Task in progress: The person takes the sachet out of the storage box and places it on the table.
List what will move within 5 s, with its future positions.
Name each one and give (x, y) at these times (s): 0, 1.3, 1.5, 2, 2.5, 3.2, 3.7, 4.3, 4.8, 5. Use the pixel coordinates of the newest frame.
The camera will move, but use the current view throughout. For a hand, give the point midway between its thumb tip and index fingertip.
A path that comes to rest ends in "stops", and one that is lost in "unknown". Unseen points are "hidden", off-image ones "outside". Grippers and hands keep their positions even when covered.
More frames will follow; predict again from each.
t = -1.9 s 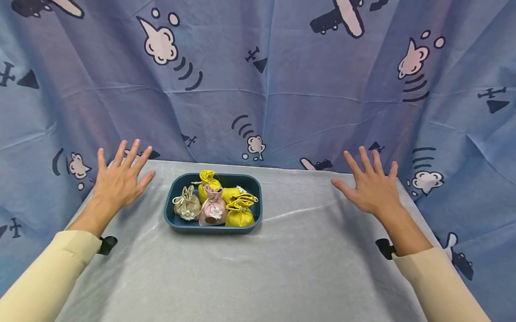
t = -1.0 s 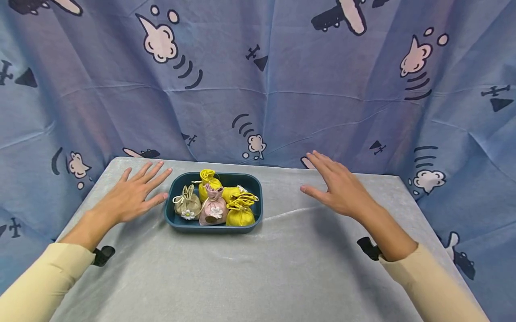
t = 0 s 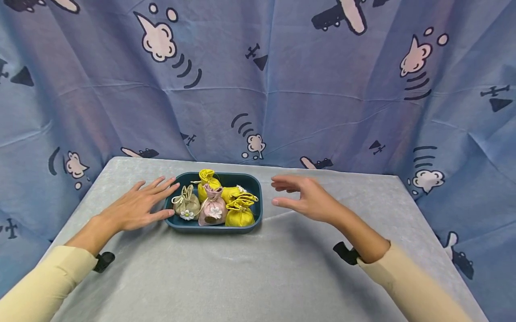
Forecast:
yellow drawstring sachet: (239, 216) (239, 216) (239, 216) (238, 216) (239, 216) (244, 212) (253, 202) (283, 196) (297, 197) (303, 195)
right hand: (279, 191) (249, 204) (249, 207) (246, 203) (247, 201) (255, 192) (268, 180) (300, 174) (315, 178) (319, 178)

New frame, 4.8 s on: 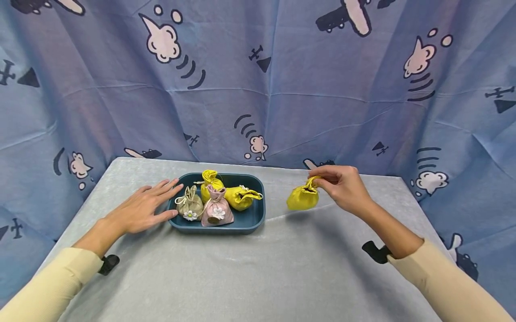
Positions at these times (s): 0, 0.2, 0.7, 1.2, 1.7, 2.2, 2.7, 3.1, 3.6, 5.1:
yellow drawstring sachet: (240, 199) (240, 199) (240, 199) (240, 199) (240, 199) (240, 199) (240, 199) (240, 199) (240, 196) (253, 191)
right hand: (318, 179) (323, 179) (323, 182) (319, 186) (309, 178) (278, 182) (259, 189) (253, 195) (252, 196) (262, 178)

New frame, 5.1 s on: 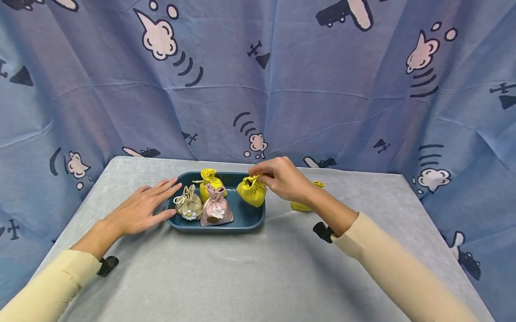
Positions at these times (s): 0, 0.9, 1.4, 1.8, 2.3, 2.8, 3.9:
yellow drawstring sachet: (252, 191) (277, 182) (279, 187) (280, 195) (278, 197) stops
right hand: (262, 177) (288, 167) (292, 174) (291, 181) (288, 186) (281, 182) (235, 185)

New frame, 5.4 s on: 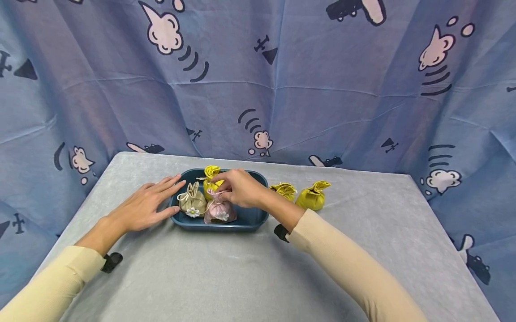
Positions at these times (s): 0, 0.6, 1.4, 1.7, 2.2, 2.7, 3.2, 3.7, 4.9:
pink drawstring sachet: (219, 208) (222, 208) (245, 199) (260, 198) (282, 206) (286, 209) (295, 217) (292, 218) (298, 208)
right hand: (222, 191) (225, 190) (254, 179) (272, 178) (295, 188) (303, 192) (307, 199) (304, 203) (277, 184)

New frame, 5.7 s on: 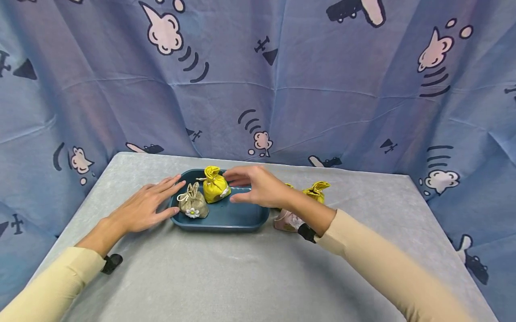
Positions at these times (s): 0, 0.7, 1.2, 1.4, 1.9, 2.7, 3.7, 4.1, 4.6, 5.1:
beige drawstring sachet: (193, 204) (193, 204) (193, 204) (193, 204) (192, 204) (194, 206) (203, 199) (215, 194) (238, 196) (264, 190)
right hand: (235, 188) (208, 187) (198, 191) (196, 191) (195, 192) (198, 198) (209, 187) (224, 182) (251, 180) (281, 173)

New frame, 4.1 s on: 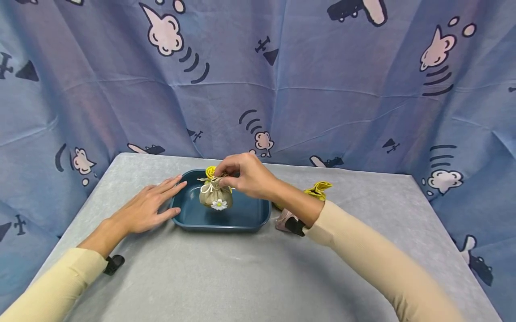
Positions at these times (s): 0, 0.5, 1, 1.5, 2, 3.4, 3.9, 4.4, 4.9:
beige drawstring sachet: (216, 195) (239, 196) (265, 190) (290, 185) (319, 187) (326, 225) stops
right hand: (225, 182) (252, 181) (281, 174) (310, 168) (342, 169) (343, 211) (339, 212) (327, 191) (286, 185)

